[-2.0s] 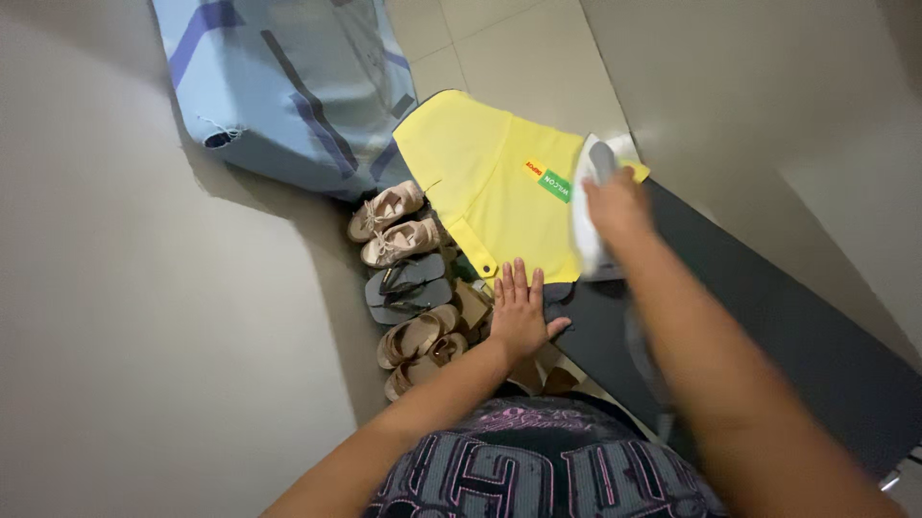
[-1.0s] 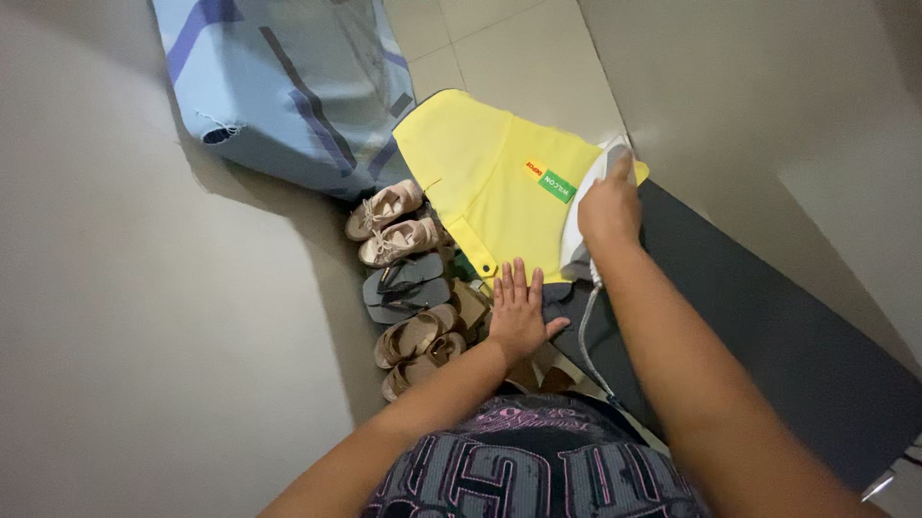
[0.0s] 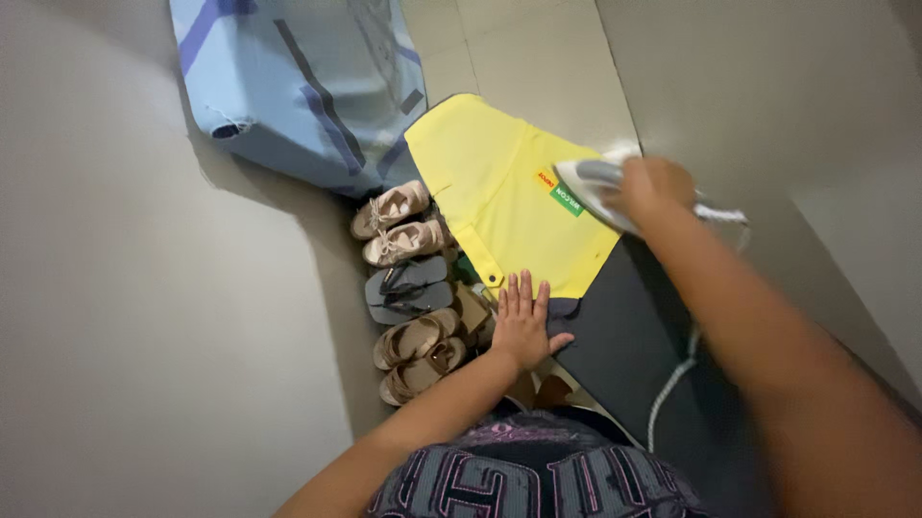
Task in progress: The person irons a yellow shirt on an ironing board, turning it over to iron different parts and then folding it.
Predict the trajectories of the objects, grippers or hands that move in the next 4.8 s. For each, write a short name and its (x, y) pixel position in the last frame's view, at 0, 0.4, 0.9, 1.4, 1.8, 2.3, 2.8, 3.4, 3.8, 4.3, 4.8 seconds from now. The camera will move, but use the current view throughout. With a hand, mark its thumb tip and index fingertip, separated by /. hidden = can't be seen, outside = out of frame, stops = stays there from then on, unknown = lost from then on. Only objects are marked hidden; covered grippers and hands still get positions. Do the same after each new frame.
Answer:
white and grey clothes iron: (619, 194) (599, 171) (595, 177) (611, 228) (588, 173) (589, 225) (655, 204) (611, 232) (597, 182) (568, 215) (559, 251)
left hand: (572, 334)/(542, 280) (568, 333)/(539, 280) (569, 334)/(537, 275) (563, 289)/(513, 235) (563, 298)/(514, 242) (561, 296)/(526, 254) (561, 313)/(514, 262) (562, 314)/(513, 264) (561, 316)/(512, 263) (563, 308)/(491, 271) (564, 311)/(494, 271)
right hand: (609, 203)/(631, 187) (586, 180)/(606, 159) (582, 185)/(600, 161) (601, 240)/(618, 223) (575, 178)/(592, 153) (583, 234)/(591, 214) (640, 210)/(662, 192) (600, 241)/(618, 221) (588, 192)/(609, 173) (548, 221)/(568, 208) (553, 255)/(564, 243)

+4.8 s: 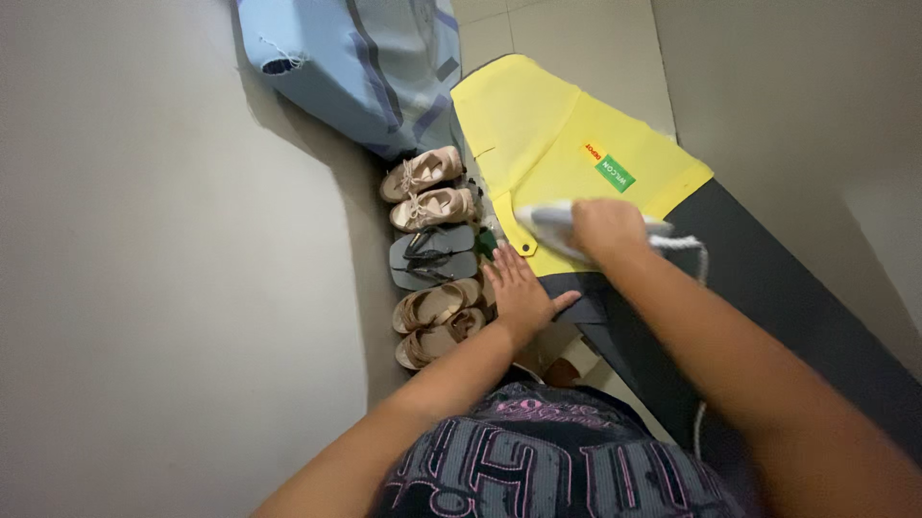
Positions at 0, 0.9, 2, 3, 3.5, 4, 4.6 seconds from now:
white and grey clothes iron: (583, 230) (649, 240) (758, 338) stops
yellow shirt with grey collar: (566, 164) (566, 164) (557, 187) (562, 176) (513, 134) (537, 123) (551, 138)
left hand: (579, 293)/(511, 246) (571, 298)/(507, 251) (474, 159)/(454, 156) (461, 127)/(454, 118) (392, 59)/(387, 55) (477, 100)/(450, 82) (508, 238)/(501, 242)
right hand: (575, 235)/(589, 223) (633, 249)/(648, 231) (550, 302)/(580, 294) (550, 291)/(547, 283) (545, 234)/(541, 227) (646, 140)/(667, 153) (674, 117)/(672, 124)

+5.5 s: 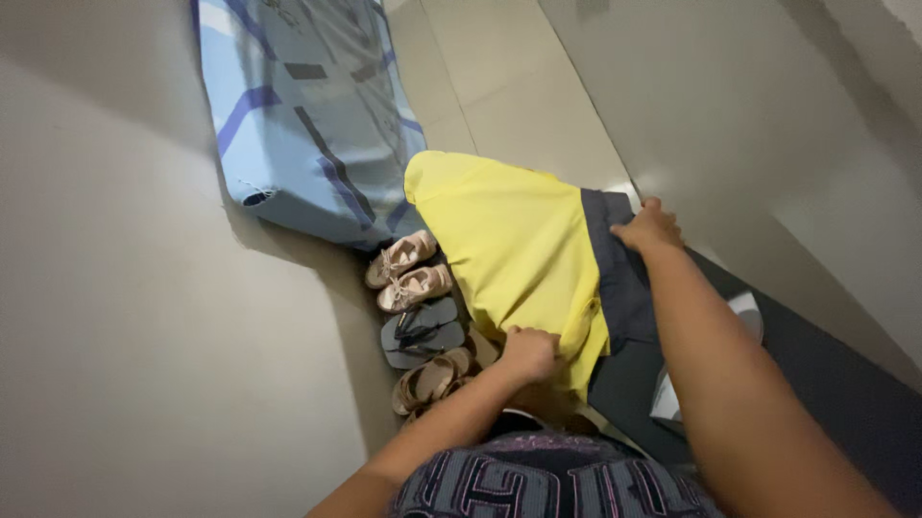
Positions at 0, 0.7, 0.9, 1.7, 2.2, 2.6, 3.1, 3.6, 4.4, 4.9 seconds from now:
white and grey clothes iron: (713, 360) (713, 360) (713, 360) (713, 360) (713, 360) (708, 366) (771, 387) stops
yellow shirt with grey collar: (521, 259) (540, 268) (543, 273) (549, 274) (562, 281) (559, 278) (570, 305) (609, 320) (596, 287) (591, 286)
left hand: (561, 361)/(553, 349) (551, 355)/(557, 347) (562, 370)/(564, 364) (568, 346)/(564, 331) (574, 340)/(566, 339) (548, 320)/(549, 313) (536, 314)/(542, 318) (595, 348)/(594, 333) (582, 372)/(586, 368) (581, 378)/(587, 370)
right hand: (614, 229)/(645, 206) (621, 277)/(634, 278) (652, 258)/(653, 264) (660, 269)/(662, 265) (683, 265)/(690, 262) (711, 337)/(764, 319) (593, 348)/(602, 353) (730, 315)/(753, 307) (635, 303)/(631, 304) (696, 259)/(703, 254)

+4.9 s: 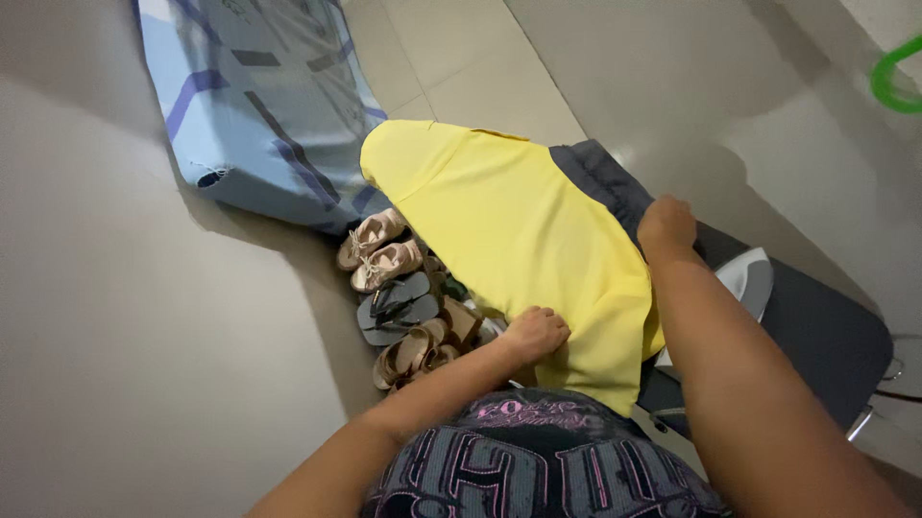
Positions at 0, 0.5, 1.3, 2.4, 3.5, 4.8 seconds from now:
white and grey clothes iron: (725, 302) (725, 302) (573, 200) (445, 205) (504, 193) (512, 172)
yellow shirt with grey collar: (530, 237) (520, 243) (471, 233) stops
left hand: (551, 342)/(557, 333) (562, 348)/(567, 340) (558, 344)/(579, 309) (572, 337)/(580, 291) (575, 337)/(581, 292) (508, 246)/(463, 225)
right hand: (657, 215)/(664, 210) (685, 204)/(704, 196) (583, 229)/(587, 183) (448, 211)/(453, 194) (498, 203)/(514, 179) (507, 181)/(526, 158)

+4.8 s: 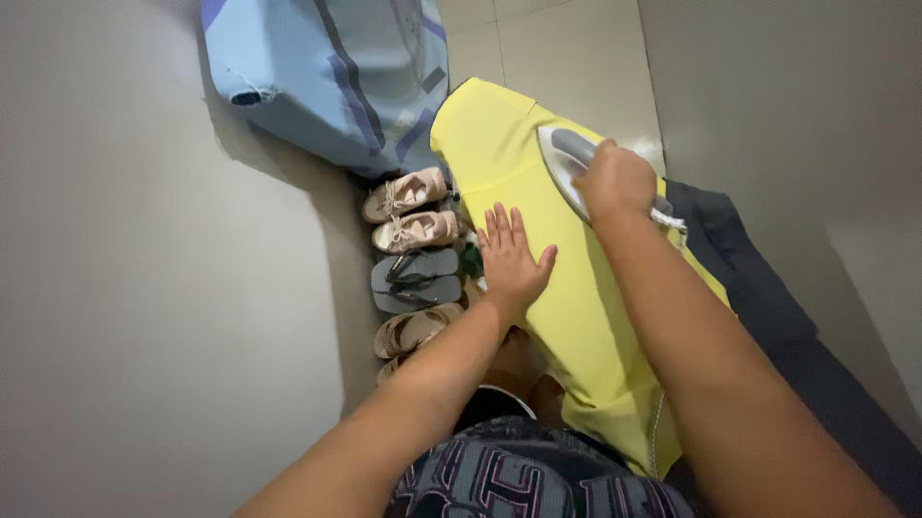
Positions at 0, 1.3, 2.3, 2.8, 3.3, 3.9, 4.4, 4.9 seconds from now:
white and grey clothes iron: (591, 176) (634, 205) (647, 277) (639, 238) (635, 242) (627, 311) (625, 345) (616, 370)
left hand: (553, 248)/(512, 210) (542, 246)/(501, 211) (538, 252)/(502, 217) (535, 254)/(502, 216) (530, 249)/(498, 214) (493, 233)/(492, 247) (511, 226)/(486, 191) (504, 212)/(485, 177)
right hand: (577, 180)/(606, 162) (612, 206)/(647, 193) (647, 255)/(677, 216) (639, 213)/(667, 180) (631, 218)/(660, 208) (601, 314)/(630, 312) (604, 351)/(629, 342) (603, 386)/(615, 372)

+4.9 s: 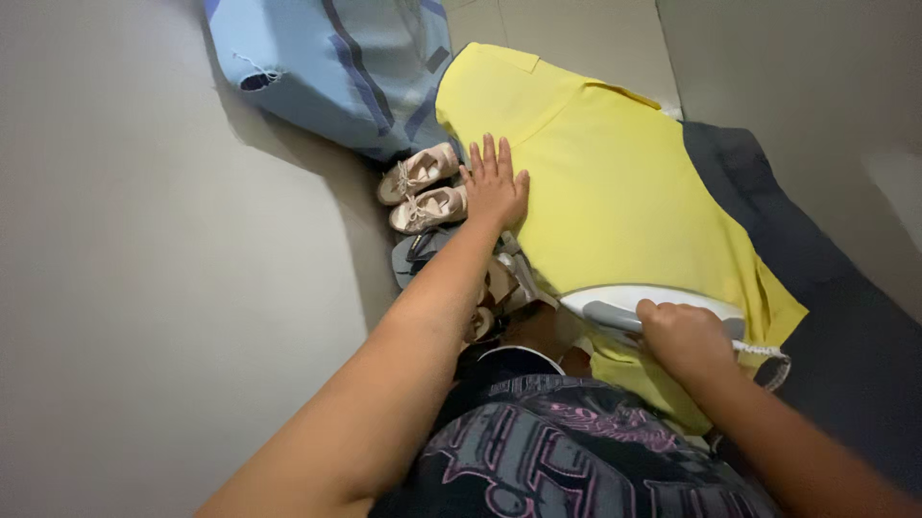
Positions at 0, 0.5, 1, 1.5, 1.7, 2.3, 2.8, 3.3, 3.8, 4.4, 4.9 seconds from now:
white and grey clothes iron: (651, 317) (619, 301) (581, 247) (586, 240) (570, 192) (569, 215) (612, 278) (587, 143) (574, 184) (555, 196) (634, 247)
left hand: (523, 171)/(500, 137) (524, 160)/(508, 131) (510, 149)/(506, 127) (499, 146)/(499, 127) (494, 140)/(490, 118) (496, 135)/(482, 116) (506, 150)/(498, 116) (500, 156)/(491, 117) (483, 137)/(471, 114) (484, 133)/(471, 112) (534, 169)/(503, 132)
right hand: (638, 333)/(650, 319) (607, 308)/(619, 302) (565, 257)/(581, 252) (569, 248)/(585, 243) (559, 200)/(572, 189) (558, 222)/(570, 209) (597, 292)/(611, 285) (575, 148)/(592, 135) (568, 184)/(573, 175) (543, 204)/(555, 190) (616, 259)/(645, 247)

